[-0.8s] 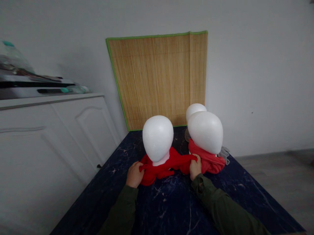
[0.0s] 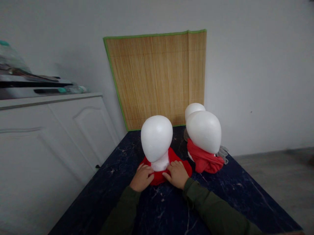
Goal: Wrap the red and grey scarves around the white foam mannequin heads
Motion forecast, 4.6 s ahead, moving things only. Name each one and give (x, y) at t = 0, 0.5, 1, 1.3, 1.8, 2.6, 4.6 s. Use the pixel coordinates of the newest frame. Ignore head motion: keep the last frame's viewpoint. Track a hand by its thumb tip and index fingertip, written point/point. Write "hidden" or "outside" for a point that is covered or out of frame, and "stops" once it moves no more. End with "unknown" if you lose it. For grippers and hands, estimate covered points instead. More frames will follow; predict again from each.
white foam mannequin head: (157, 141) (157, 141) (163, 137) (163, 137) (147, 134) (127, 131) (122, 131)
deep red knit scarf: (160, 176) (160, 172) (160, 172) (159, 175) (156, 173) (157, 172) (162, 166)
left hand: (154, 174)/(156, 177) (148, 170)/(145, 164) (151, 163)/(150, 160) (151, 160)/(151, 161) unknown
right hand: (164, 174)/(168, 171) (175, 164)/(175, 162) (174, 164)/(174, 160) (173, 164)/(173, 158) (175, 164)/(175, 156) (174, 165)/(173, 157) (156, 199)/(149, 191)

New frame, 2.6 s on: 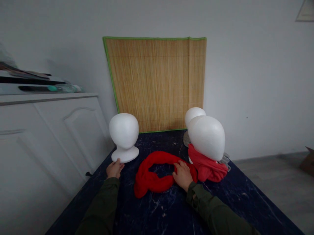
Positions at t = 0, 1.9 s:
deep red knit scarf: (156, 181) (162, 174)
left hand: (120, 160)/(120, 160) (157, 146)/(152, 142)
right hand: (175, 172)/(174, 163) (157, 215)/(149, 205)

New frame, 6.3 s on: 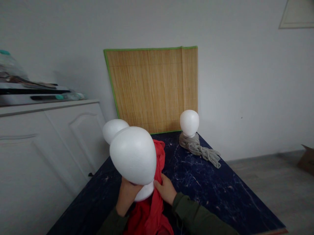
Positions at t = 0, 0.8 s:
white foam mannequin head: (134, 160) (100, 161)
coral red scarf: (156, 193) (149, 177)
left hand: (145, 180)/(134, 166) (117, 175)/(102, 171)
right hand: (155, 181)/(153, 175) (143, 217)/(141, 197)

